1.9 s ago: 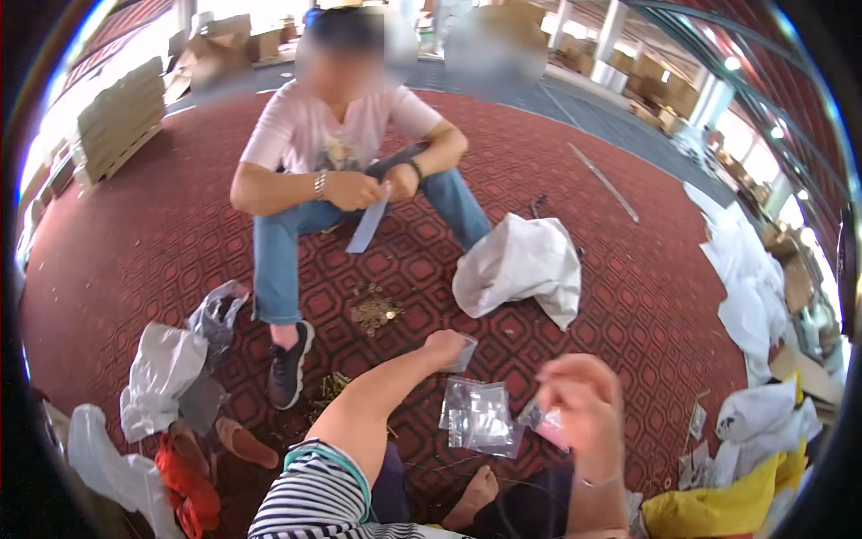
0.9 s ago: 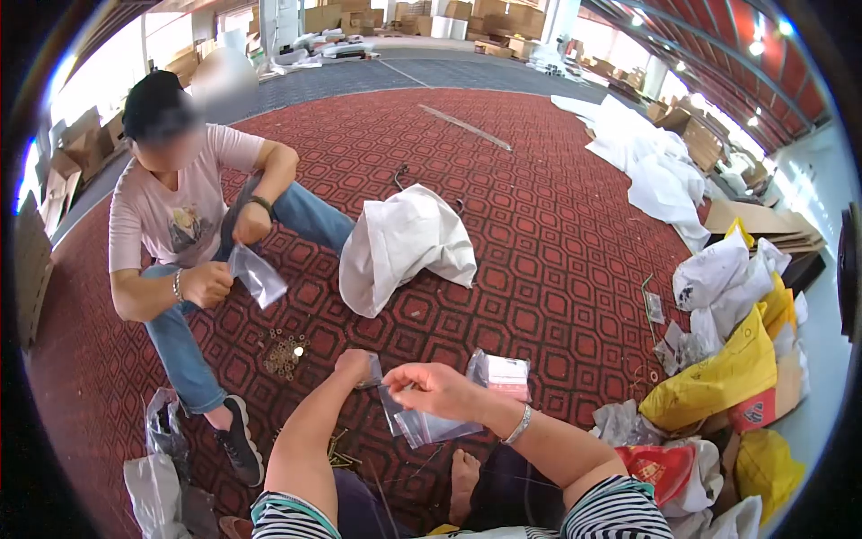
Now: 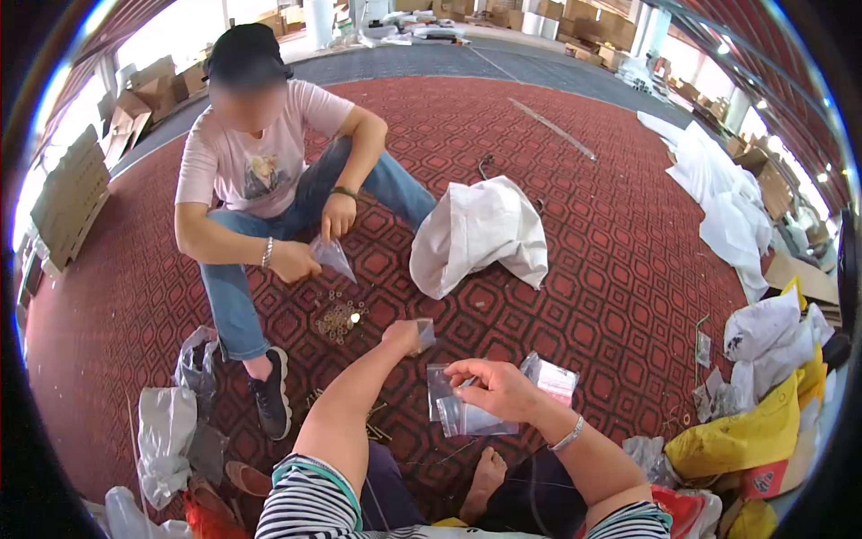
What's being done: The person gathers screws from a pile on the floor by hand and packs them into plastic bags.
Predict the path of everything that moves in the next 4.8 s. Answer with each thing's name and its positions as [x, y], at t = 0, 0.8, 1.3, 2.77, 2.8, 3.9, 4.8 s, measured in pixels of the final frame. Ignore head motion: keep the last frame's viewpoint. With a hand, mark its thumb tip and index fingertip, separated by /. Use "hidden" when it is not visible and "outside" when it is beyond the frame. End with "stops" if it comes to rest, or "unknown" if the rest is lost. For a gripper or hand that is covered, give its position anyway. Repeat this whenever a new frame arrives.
small filled clear plastic bag: [423, 334] [437, 352] [304, 270] stops
clear zip bag with red seal: hidden hidden [457, 386] [417, 372] [414, 375] [411, 373] [416, 365]
left hand: [421, 332]/[412, 329] [442, 366]/[443, 359] [474, 422]/[473, 405] [410, 380]/[412, 393] [409, 380]/[410, 394] [405, 365]/[414, 346] [394, 363]/[406, 367]
right hand: [466, 391]/[452, 372] [512, 346]/[505, 325] [513, 349]/[506, 322] [422, 408]/[426, 386] [421, 410]/[425, 388] [400, 344]/[392, 347] [409, 362]/[403, 366]

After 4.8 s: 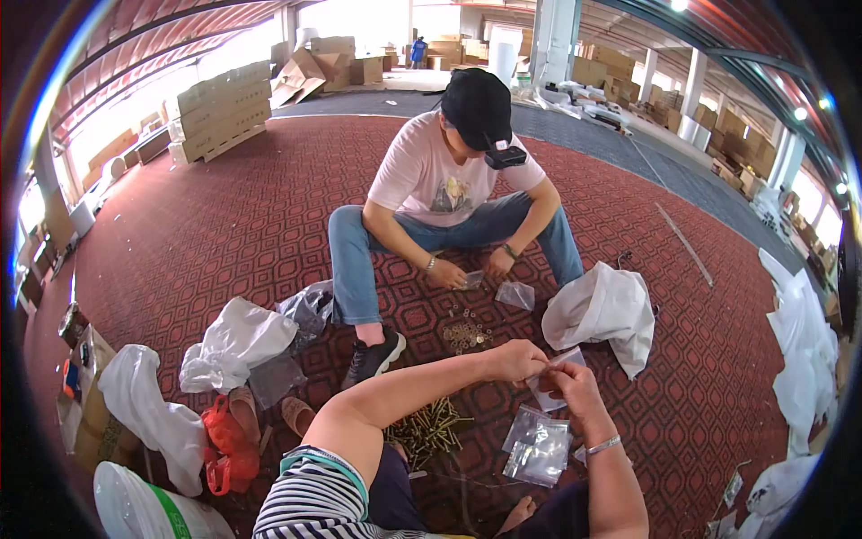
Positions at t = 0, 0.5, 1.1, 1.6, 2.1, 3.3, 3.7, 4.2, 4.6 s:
clear zip bag with red seal: [555, 379] [568, 368] [553, 371] [535, 371] [521, 383] hidden [511, 383] [510, 388] [510, 396]
handful of brass screws: hidden hidden hidden hidden hidden hidden [439, 422] [400, 419] [359, 435]
left hand: [540, 371]/[544, 378] [540, 380]/[530, 379] [537, 379]/[534, 377] [514, 367]/[512, 368] [510, 398]/[520, 387] [431, 441]/[427, 442] [434, 423]/[436, 426] [402, 398]/[414, 404] [352, 412]/[365, 417]
right hand: [553, 373]/[545, 376] [552, 376]/[544, 384] [554, 374]/[556, 380] [543, 375]/[548, 366] [534, 381]/[527, 370] unknown

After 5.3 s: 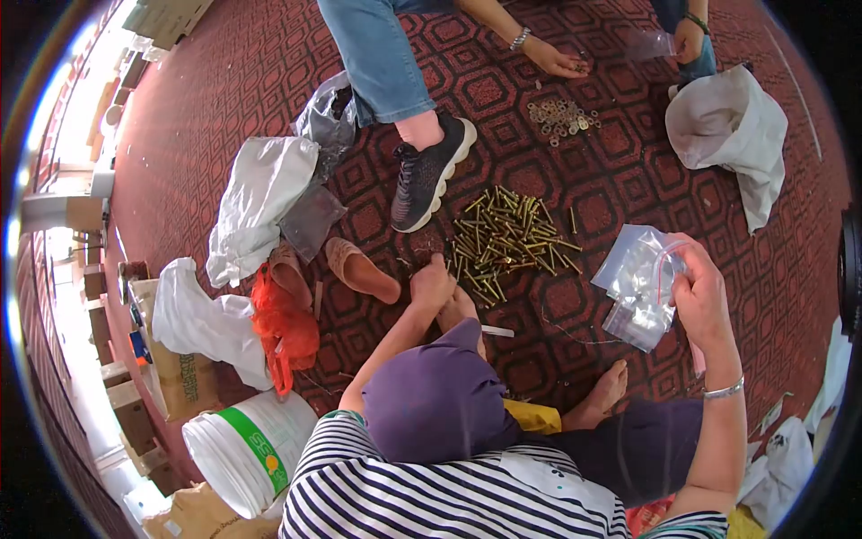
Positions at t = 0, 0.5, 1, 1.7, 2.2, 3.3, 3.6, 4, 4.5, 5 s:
clear zip bag with red seal: [638, 264] [642, 262] [640, 262] [637, 263] [639, 262] [641, 262] [642, 260] [642, 257] [631, 272] [595, 291]
handful of brass screws: [440, 268] [454, 257] [444, 261] [433, 271] [446, 254] [450, 247] [451, 247] [443, 266] [500, 260] [592, 252]
left hand: [442, 274]/[435, 266] [450, 259]/[455, 251] [446, 258]/[451, 255] [428, 246]/[443, 240] [427, 252]/[439, 216] [435, 251]/[439, 210] [437, 250]/[440, 212] [437, 252]/[440, 236] [454, 264]/[446, 264] [607, 286]/[617, 274]
right hand: [683, 284]/[669, 252] [686, 285]/[671, 251] [684, 282]/[670, 247] [684, 282]/[667, 243] [682, 282]/[664, 245] [683, 283]/[666, 249] [683, 283]/[666, 249] [684, 286]/[666, 251] [672, 283]/[653, 253] [629, 293]/[619, 266]

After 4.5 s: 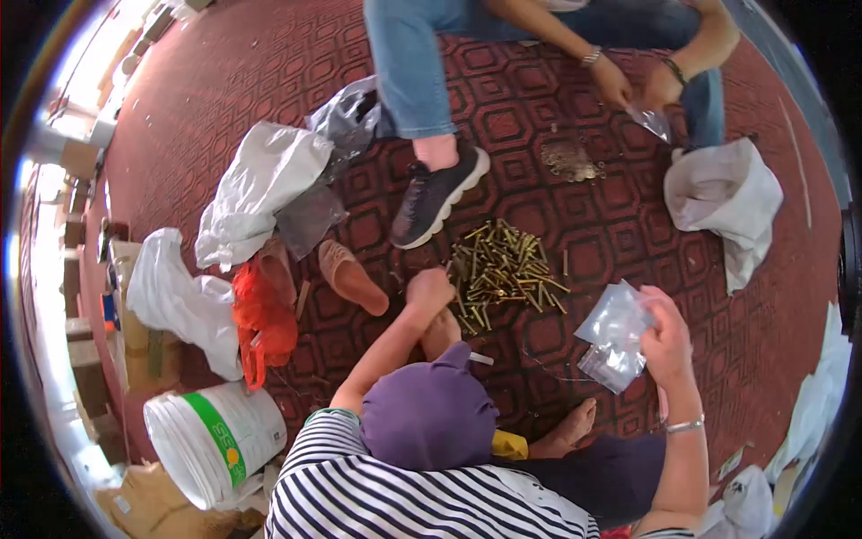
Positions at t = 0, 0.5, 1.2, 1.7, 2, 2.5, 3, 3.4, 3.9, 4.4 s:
clear zip bag with red seal: [616, 318] [584, 334] [598, 310] [593, 301] [643, 291] [592, 87] stops
clear zip bag for washers: [652, 123] [652, 123] [652, 123] [652, 123] [652, 123] [652, 123] [652, 123] [597, 220] [597, 242] [605, 242]
handful of brass screws: [495, 290] [584, 295] [614, 298] [595, 301] [645, 289] [588, 100] stops
handful of brass screws: hidden hidden hidden hidden hidden hidden hidden hidden [475, 285] [489, 303]
left hand: [446, 287]/[438, 285] [602, 329]/[612, 319] [694, 296]/[698, 307] [676, 273]/[690, 279] [568, 274]/[573, 272] [480, 306]/[483, 285] [468, 314]/[465, 278] [479, 308]/[479, 269] [474, 293]/[478, 274] [473, 297]/[478, 284]
right hand: [654, 332]/[642, 303] [616, 337]/[611, 312] [633, 348]/[637, 314] [630, 328]/[639, 292] [664, 310]/[658, 289] [655, 292]/[655, 285] [622, 303]/[627, 291] [577, 207]/[578, 200] [596, 241]/[597, 234] [503, 281]/[492, 279]

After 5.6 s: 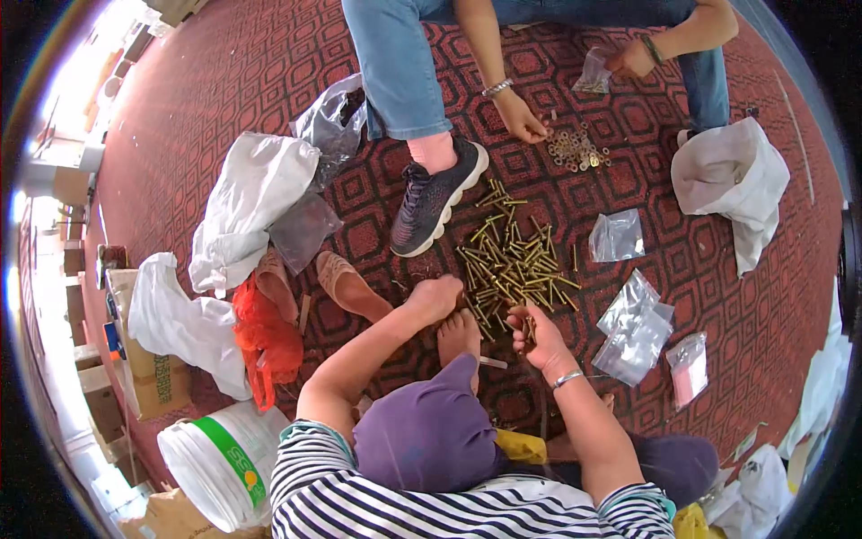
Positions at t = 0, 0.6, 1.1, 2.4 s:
left hand: [453, 294]/[455, 289] [453, 276]/[452, 275] [461, 286]/[460, 284] [446, 284]/[446, 284]
right hand: [528, 304]/[513, 310] [526, 300]/[509, 295] stops

